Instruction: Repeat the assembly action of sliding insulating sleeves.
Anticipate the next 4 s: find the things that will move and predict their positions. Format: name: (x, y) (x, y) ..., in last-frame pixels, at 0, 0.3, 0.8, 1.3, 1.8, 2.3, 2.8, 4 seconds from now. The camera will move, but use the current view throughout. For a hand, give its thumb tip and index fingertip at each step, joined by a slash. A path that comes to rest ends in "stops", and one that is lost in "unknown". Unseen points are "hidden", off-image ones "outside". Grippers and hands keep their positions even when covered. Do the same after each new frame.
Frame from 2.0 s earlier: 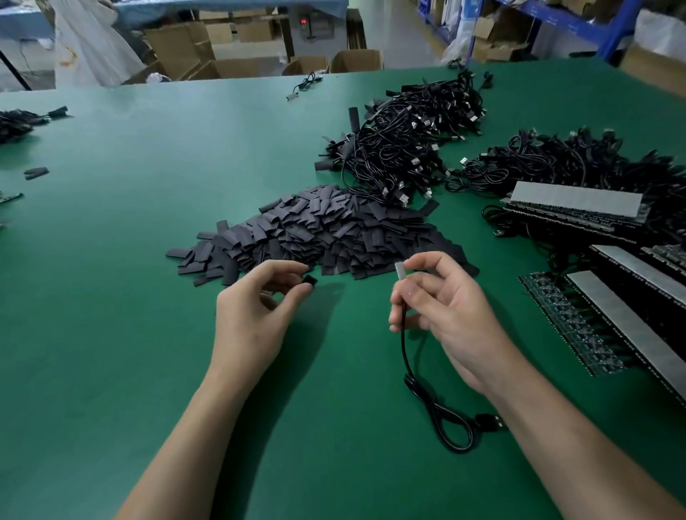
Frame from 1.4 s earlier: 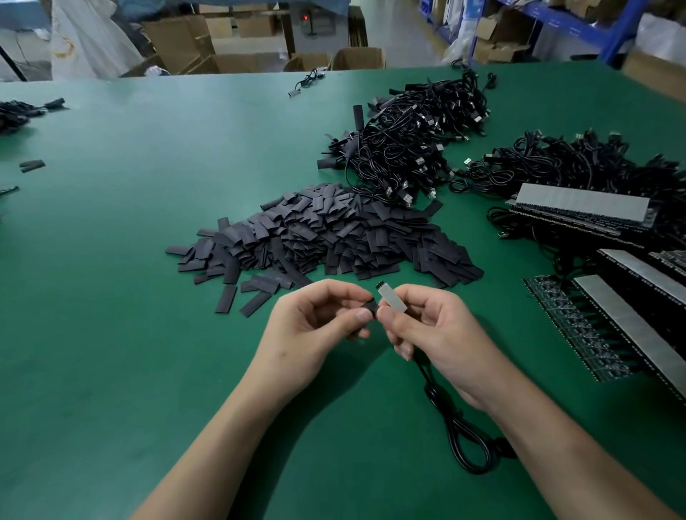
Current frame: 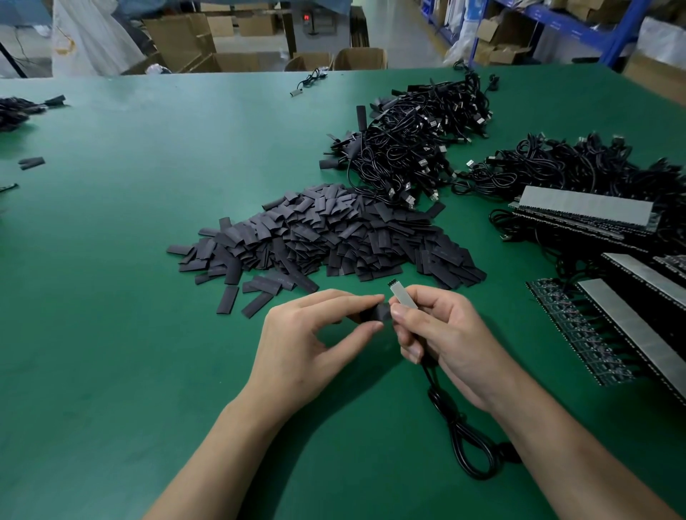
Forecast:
black insulating sleeve: (371, 313) (368, 319) (365, 319) (360, 311) (360, 317) (367, 327) stops
black USB cable with small circuit board: (441, 400) (441, 400) (441, 400) (453, 403) (460, 407) (467, 415) (462, 409) (463, 397)
left hand: (374, 320)/(376, 298) (378, 322)/(376, 304) (376, 321)/(376, 305) (367, 315)/(368, 301) (371, 317)/(370, 303) (370, 326)/(373, 313) (371, 327)/(372, 315) (381, 333)/(380, 320)
right hand: (388, 309)/(385, 319) (386, 313)/(385, 323) (385, 312)/(383, 323) (397, 302)/(405, 342) (390, 313)/(398, 351) (385, 327)/(397, 362) (398, 327)/(390, 303) (386, 335)/(391, 329)

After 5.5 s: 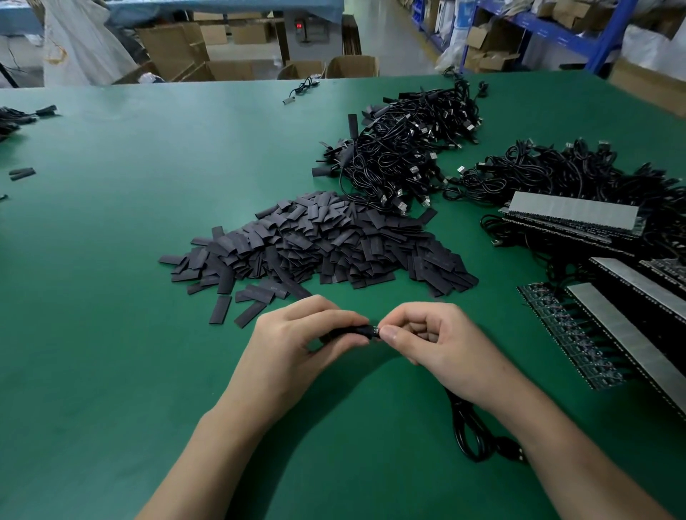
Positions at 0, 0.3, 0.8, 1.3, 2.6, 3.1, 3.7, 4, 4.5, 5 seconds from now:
black insulating sleeve: (347, 333) (346, 333) (342, 337) (349, 341) (370, 310) (372, 310) (374, 313) (355, 298) (343, 241) (346, 75)
black USB cable with small circuit board: (462, 411) (463, 413) (466, 422) (467, 428) (467, 418) (464, 423) (465, 426) (444, 411) (433, 322) (390, 91)
left hand: (364, 333)/(359, 318) (363, 334)/(358, 319) (367, 342)/(361, 329) (369, 345)/(360, 336) (356, 316)/(352, 292) (351, 308)/(355, 286) (356, 306)/(357, 299) (336, 295)/(337, 291) (303, 278)/(308, 270) (341, 310)/(359, 296)
right hand: (378, 331)/(375, 342) (380, 330)/(372, 337) (376, 332)/(377, 346) (378, 339)/(378, 342) (396, 322)/(382, 337) (385, 321)/(377, 337) (384, 329)/(386, 343) (385, 342)/(383, 339) (407, 310)/(411, 325) (375, 76)/(410, 87)

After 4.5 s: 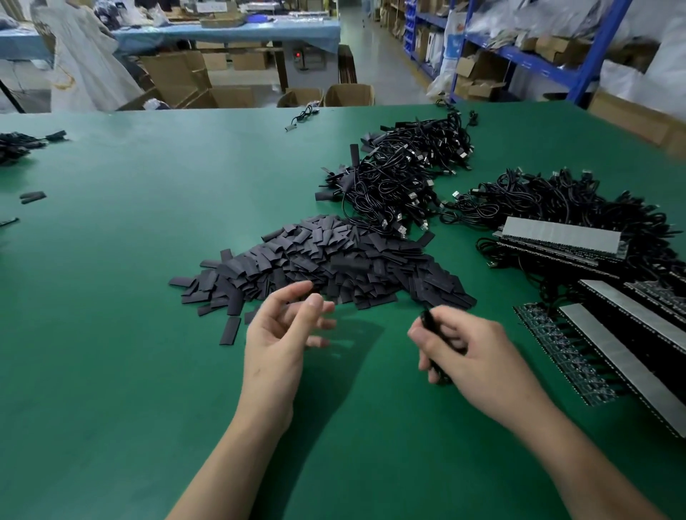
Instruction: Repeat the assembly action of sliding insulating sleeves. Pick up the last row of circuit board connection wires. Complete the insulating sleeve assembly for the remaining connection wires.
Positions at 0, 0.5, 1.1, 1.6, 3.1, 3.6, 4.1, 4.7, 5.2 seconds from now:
black insulating sleeve: (349, 265) (350, 112) hidden hidden hidden hidden hidden hidden hidden
black USB cable with small circuit board: (435, 341) (390, 126) hidden hidden hidden hidden hidden hidden hidden
circuit board strip with attached cables: (562, 235) (561, 234) (561, 234) (575, 235) hidden (548, 305) (471, 405) (415, 381) (386, 372)
black USB cable with small circuit board: hidden hidden hidden hidden hidden (371, 412) (337, 516) (347, 465) (335, 470)
left hand: (313, 300)/(317, 292) (348, 330)/(365, 316) (365, 353)/(387, 327) (512, 309)/(531, 284) unknown
right hand: (411, 330)/(415, 344) (377, 114)/(409, 122) (543, 254)/(551, 224) (541, 248)/(562, 214) unknown

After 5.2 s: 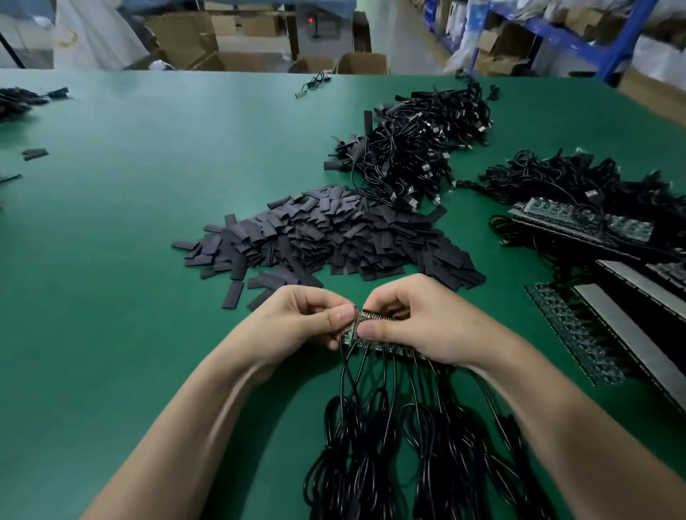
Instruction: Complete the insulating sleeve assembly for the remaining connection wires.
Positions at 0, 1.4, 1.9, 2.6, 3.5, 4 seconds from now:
circuit board strip with attached cables: (391, 341) (413, 345) stops
black USB cable with small circuit board: (334, 434) (512, 379) (600, 322) (510, 428) stops
black insulating sleeve: (309, 280) (323, 287) (346, 291) (373, 327) (372, 308) (369, 307)
left hand: (353, 317)/(361, 325) (320, 292)/(318, 282) (343, 297)/(353, 279) (387, 338)/(388, 319) (379, 315)/(380, 294) (375, 312)/(378, 295)
right hand: (353, 330)/(360, 333) (434, 267)/(425, 288) (529, 206)/(503, 227) (399, 307)/(401, 330) (410, 299)/(414, 328) (405, 305)/(421, 336)

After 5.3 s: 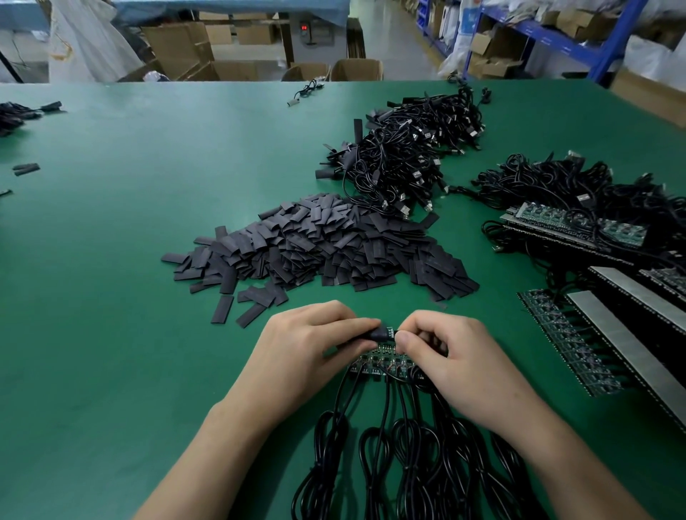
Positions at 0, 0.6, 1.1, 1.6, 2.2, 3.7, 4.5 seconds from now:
black USB cable with small circuit board: (504, 450) (503, 449) (502, 447) (500, 451) (460, 279) hidden hidden
black insulating sleeve: (372, 335) (378, 338) (377, 311) (376, 315) (400, 188) hidden hidden
black USB cable with small circuit board: (326, 454) (326, 454) (326, 454) (326, 454) (326, 454) (330, 456) (379, 415)
left hand: (372, 338)/(377, 319) (378, 339)/(380, 320) (361, 313)/(355, 297) (356, 308)/(356, 308) (383, 381)/(369, 327) (361, 353)/(360, 349) (297, 286)/(297, 269)
right hand: (396, 335)/(403, 359) (394, 340)/(400, 365) (397, 324)/(387, 341) (388, 335)/(388, 349) (444, 244)/(433, 256) (366, 352)/(368, 352) (404, 299)/(388, 316)

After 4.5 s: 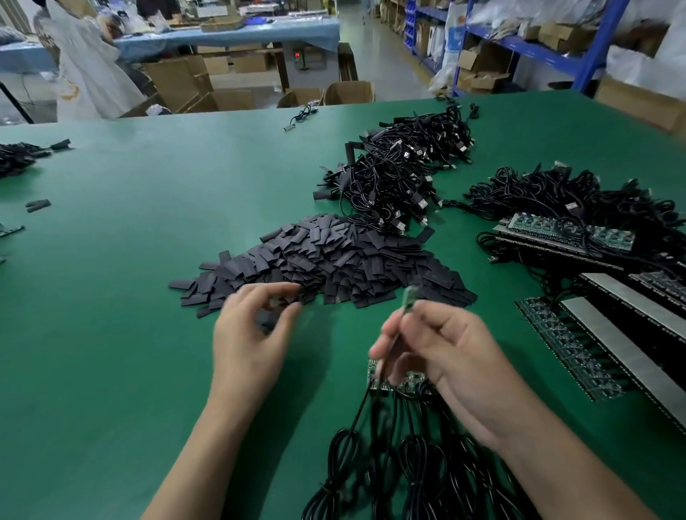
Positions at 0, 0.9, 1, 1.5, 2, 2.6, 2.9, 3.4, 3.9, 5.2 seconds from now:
black USB cable with small circuit board: (381, 429) (478, 448) (481, 450) (487, 450) (488, 450) (488, 447) stops
black insulating sleeve: (272, 314) (365, 340) (374, 347) (371, 353) (346, 330) (357, 341) (356, 338) (353, 338) (353, 338) (377, 326)
left hand: (299, 306)/(298, 290) (374, 344)/(383, 334) (377, 354)/(381, 340) (385, 362)/(377, 344) (355, 334)/(351, 320) (373, 347)/(363, 330) (373, 346)/(357, 333) (373, 347)/(358, 329) (372, 345)/(360, 330) (356, 331)/(350, 307)
right hand: (399, 316)/(385, 333) (379, 343)/(380, 364) (383, 338)/(386, 375) (406, 315)/(391, 352) (403, 329)/(403, 362) (404, 323)/(408, 362) (401, 325)/(400, 363) (399, 330)/(399, 369) (395, 331)/(395, 372) (397, 339)/(395, 357)

